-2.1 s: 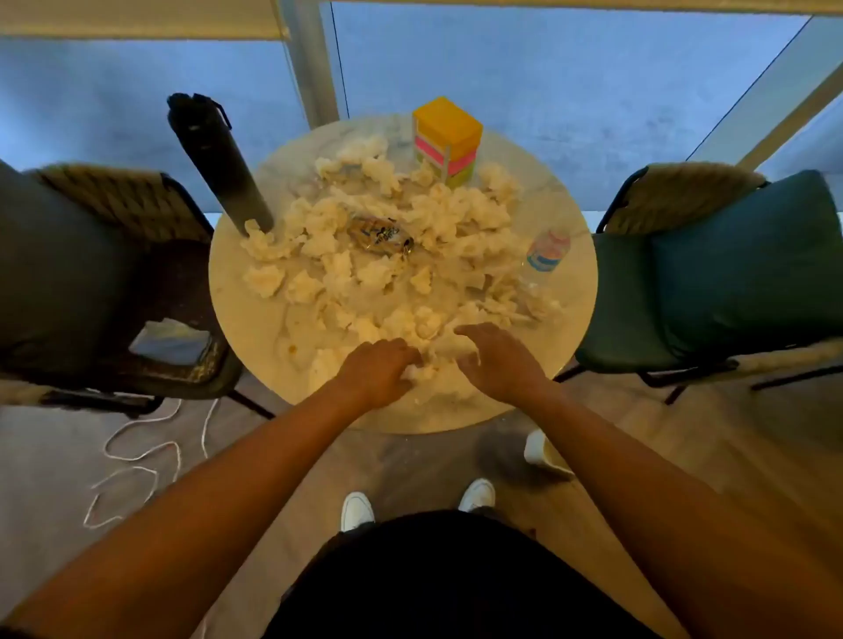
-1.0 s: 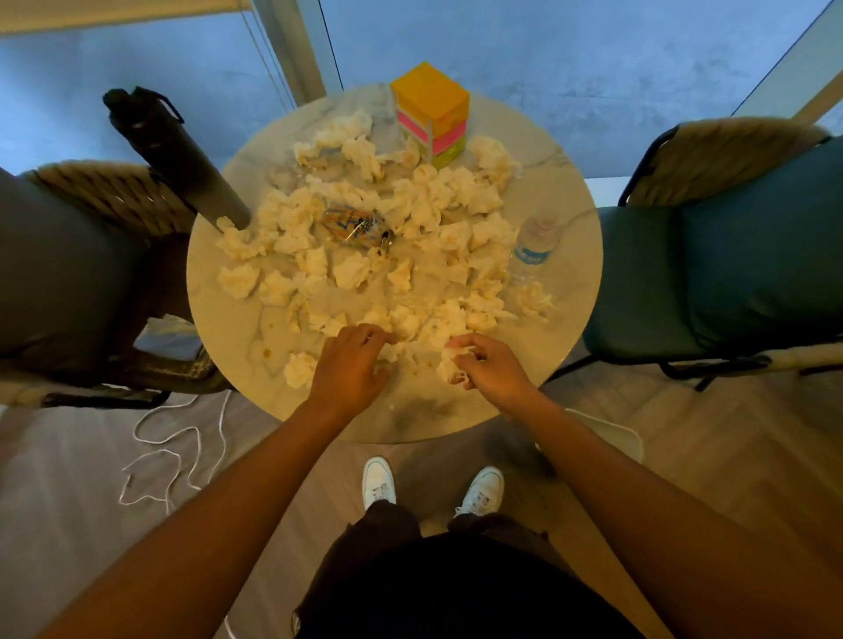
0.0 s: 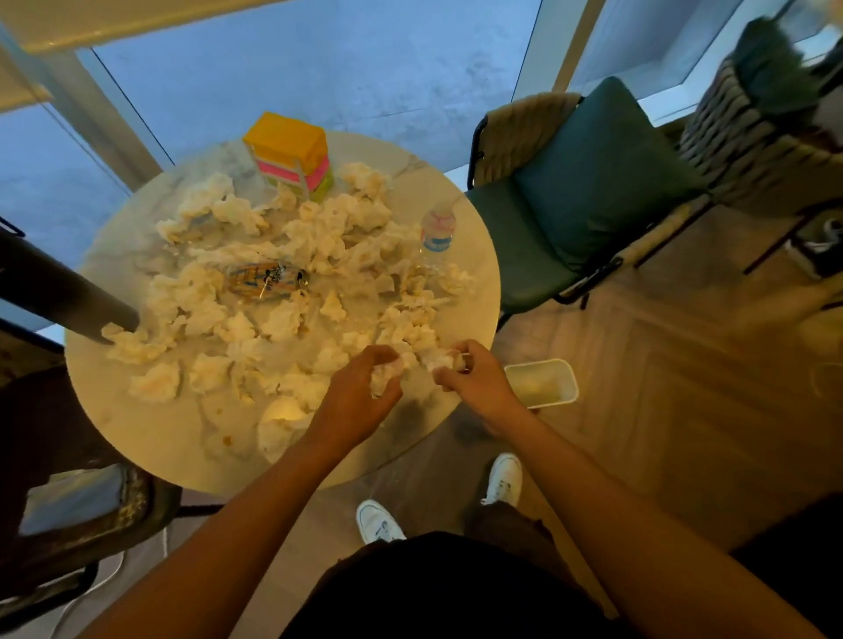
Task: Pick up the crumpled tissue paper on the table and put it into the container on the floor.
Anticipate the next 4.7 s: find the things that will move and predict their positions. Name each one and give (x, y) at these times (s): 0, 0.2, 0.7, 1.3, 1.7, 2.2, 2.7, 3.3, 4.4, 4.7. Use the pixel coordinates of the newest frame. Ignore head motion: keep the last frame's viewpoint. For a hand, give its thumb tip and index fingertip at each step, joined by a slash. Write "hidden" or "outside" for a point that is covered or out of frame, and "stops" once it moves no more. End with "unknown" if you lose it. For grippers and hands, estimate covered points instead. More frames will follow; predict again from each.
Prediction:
crumpled white tissue: (439, 361) (488, 366) (601, 365) (572, 378) (550, 377) hidden hidden hidden hidden hidden
crumpled white tissue: (385, 375) (432, 374) (533, 369) (536, 388) (521, 390) (521, 390) (521, 390) hidden hidden hidden
crumpled white tissue: hidden hidden hidden hidden hidden (424, 344) (424, 344) (428, 337) (467, 325) (472, 321)
left hand: (399, 377)/(396, 355) (438, 370)/(447, 364) (562, 365)/(565, 348) (556, 382)/(546, 373) (533, 390)/(529, 384) (577, 346)/(578, 338) (523, 347)/(526, 344) (436, 348)/(429, 328) (419, 336)/(396, 320) (400, 321)/(394, 322)
right hand: (435, 373)/(445, 356) (482, 372)/(487, 360) (601, 364)/(597, 355) (573, 380)/(577, 377) (563, 386)/(561, 381) (608, 333)/(602, 328) (570, 321)/(557, 316) (488, 336)/(480, 332) (464, 308)/(455, 307) (470, 305)/(462, 302)

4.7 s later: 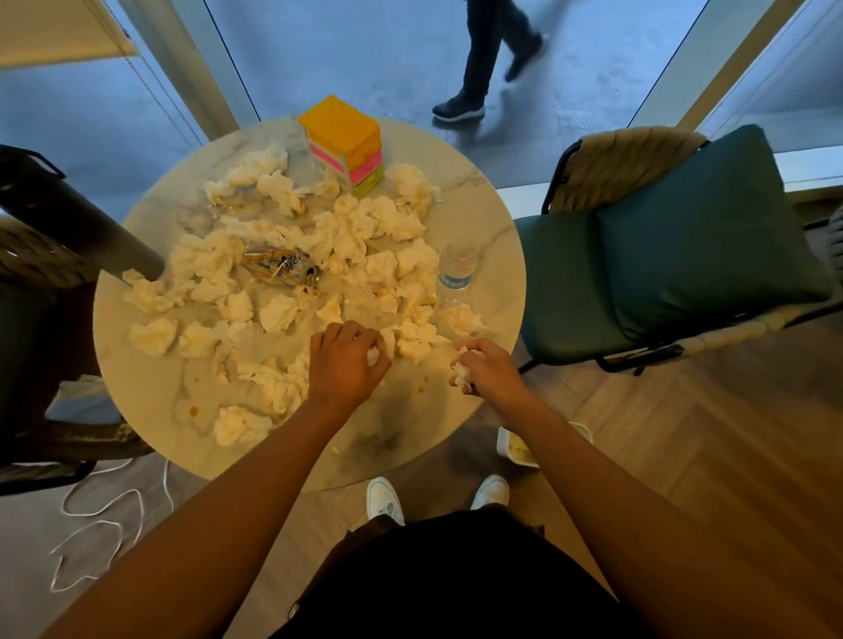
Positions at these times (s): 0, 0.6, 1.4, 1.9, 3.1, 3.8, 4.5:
crumpled white tissue: (461, 374) (447, 383) (438, 376) (504, 422) (560, 445) hidden hidden
crumpled white tissue: (382, 345) (384, 341) (389, 349) (459, 391) (544, 434) hidden hidden
left hand: (382, 352)/(377, 350) (389, 353)/(381, 341) (373, 346)/(387, 334) (464, 388)/(474, 373) (536, 444)/(524, 438) (567, 415)/(564, 409) (460, 365)/(465, 345)
right hand: (461, 358)/(454, 352) (448, 365)/(440, 359) (434, 355)/(430, 380) (515, 413)/(514, 411) (570, 452)/(569, 445) (600, 429)/(591, 424) (526, 374)/(519, 370)

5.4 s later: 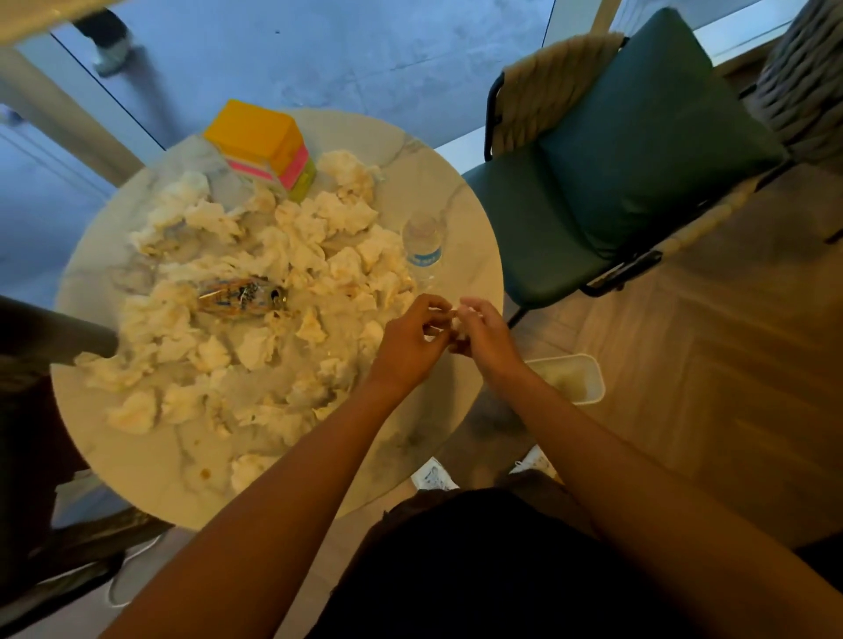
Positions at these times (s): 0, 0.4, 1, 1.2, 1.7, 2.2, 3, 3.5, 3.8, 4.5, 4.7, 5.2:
crumpled white tissue: (458, 323) (469, 324) (506, 334) (500, 334) (518, 341) (621, 356) (568, 373) hidden hidden hidden hidden hidden
crumpled white tissue: (408, 329) (408, 329) (406, 354) (392, 338) (452, 350) (582, 357) (555, 376) hidden hidden hidden hidden hidden
crumpled white tissue: hidden hidden hidden hidden (378, 338) (378, 338) (378, 338) (378, 338) (378, 338) (389, 327) (403, 330) (437, 346)
left hand: (452, 327)/(447, 308) (407, 348)/(402, 330) (407, 369)/(407, 351) (391, 348)/(389, 326) (453, 354)/(451, 334) (592, 360)/(579, 352) (555, 381)/(547, 375) (574, 346)/(570, 340) (490, 330)/(491, 322) (390, 344)/(389, 333) (406, 342)/(401, 329) (383, 353)/(370, 330)
right hand: (464, 308)/(460, 301) (475, 321)/(466, 311) (514, 328)/(503, 317) (511, 329)/(494, 320) (527, 339)/(513, 331) (623, 360)/(620, 350) (580, 382)/(578, 377) (610, 338)/(602, 330) (560, 321)/(556, 316) (474, 345)/(466, 340) (452, 331)/(445, 332) (432, 341)/(424, 334)

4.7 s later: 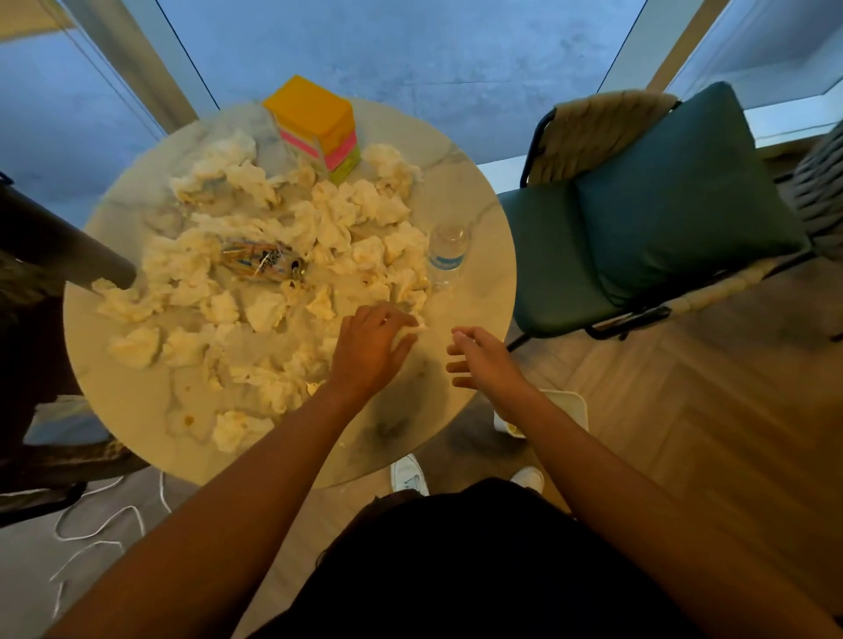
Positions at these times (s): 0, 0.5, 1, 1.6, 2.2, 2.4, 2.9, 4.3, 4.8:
crumpled white tissue: (410, 325) (439, 348) (455, 349) (469, 354) (593, 414) (605, 426) (554, 414) hidden hidden
crumpled white tissue: hidden (375, 333) (382, 327) (446, 344) (584, 412) (580, 413) (533, 414) hidden hidden
left hand: (411, 336)/(409, 323) (387, 342)/(379, 318) (372, 335)/(371, 326) (441, 335)/(435, 333) (579, 411)/(576, 399) (578, 413)/(578, 406) (536, 417)/(531, 407) (402, 408)/(404, 402) (308, 393)/(302, 366)
right hand: (457, 335)/(450, 335) (436, 341)/(430, 333) (458, 343)/(451, 334) (471, 344)/(463, 341) (597, 409)/(587, 404) (614, 428)/(604, 418) (568, 422)/(568, 416) (473, 403)/(465, 400) (383, 381)/(374, 379)

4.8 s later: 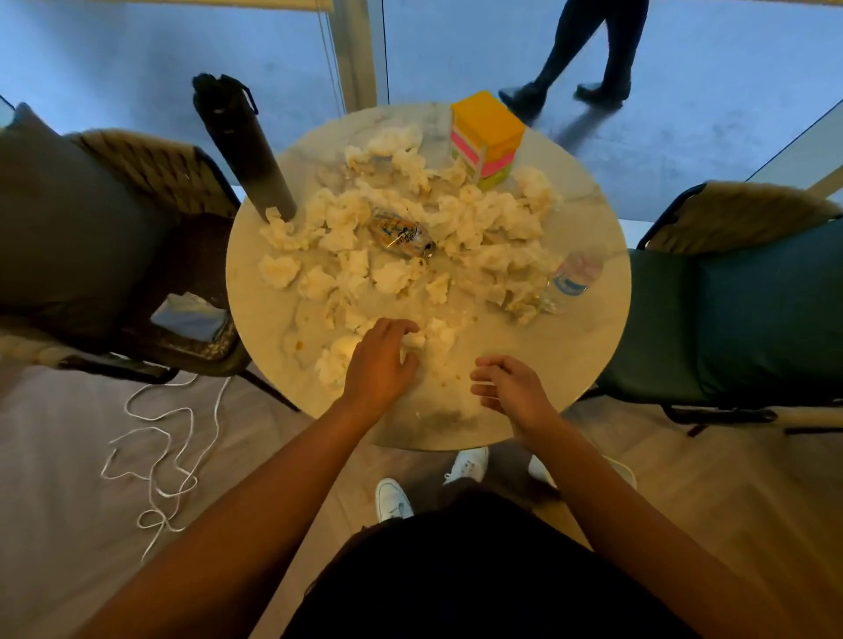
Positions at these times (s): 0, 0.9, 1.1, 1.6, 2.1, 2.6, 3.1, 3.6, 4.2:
crumpled white tissue: (439, 336) (445, 330) (461, 340) (493, 385) (500, 400) (612, 471) (671, 511) (621, 493) hidden
crumpled white tissue: hidden hidden (434, 323) (447, 346) (467, 357) (592, 440) (623, 498) (601, 469) (608, 470)
left hand: (412, 358)/(414, 333) (443, 328)/(439, 319) (432, 331)/(439, 320) (444, 352)/(451, 336) (463, 354)/(477, 352) (599, 454)/(603, 432) (619, 498)/(615, 483) (604, 472)/(594, 457) (609, 475)/(604, 466)
right hand: (483, 371)/(474, 367) (445, 314)/(437, 315) (465, 326)/(461, 324) (496, 368)/(491, 370) (499, 398)/(503, 383) (621, 472)/(628, 460) (685, 508)/(683, 509) (627, 489)/(630, 489) (634, 490)/(633, 485)

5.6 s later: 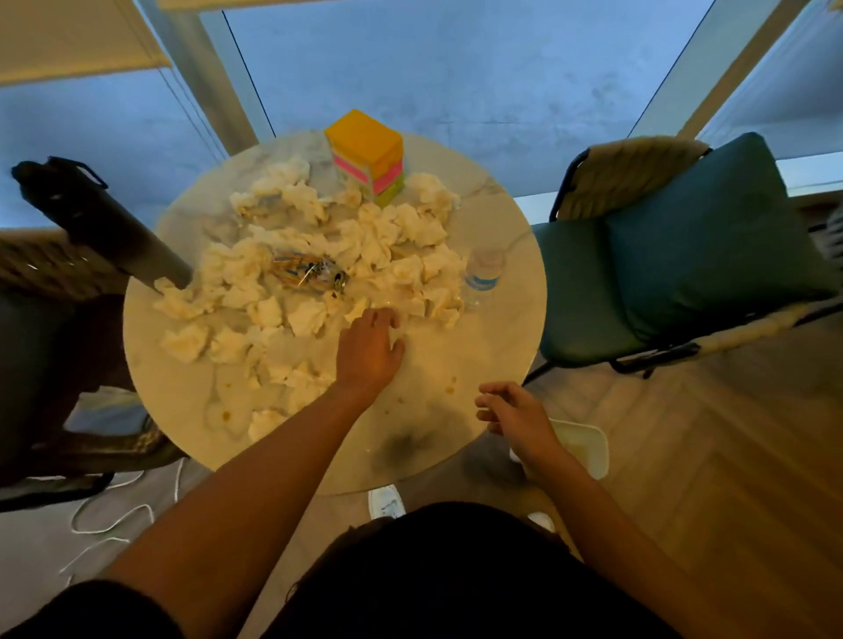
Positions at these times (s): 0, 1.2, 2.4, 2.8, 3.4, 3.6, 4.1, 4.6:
clear plastic wrapper: hidden (406, 344) (444, 357) (437, 385) (535, 412) (589, 430) (682, 455) (591, 449)
crumpled white tissue: (356, 311) hidden (366, 337) (365, 355) (458, 386) (513, 405) (611, 441) (561, 441)
left hand: (399, 345)/(395, 328) (393, 313)/(396, 301) (341, 335)/(345, 329) (383, 353)/(363, 343) (471, 387)/(460, 369) (528, 411)/(514, 387) (632, 438)/(621, 431) (564, 442)/(558, 435)
right hand: (484, 398)/(479, 394) (422, 334)/(419, 321) (446, 345)/(433, 343) (425, 406)/(442, 363) (532, 412)/(550, 399) (585, 430)/(603, 425) (666, 461)/(663, 461) (599, 451)/(597, 451)

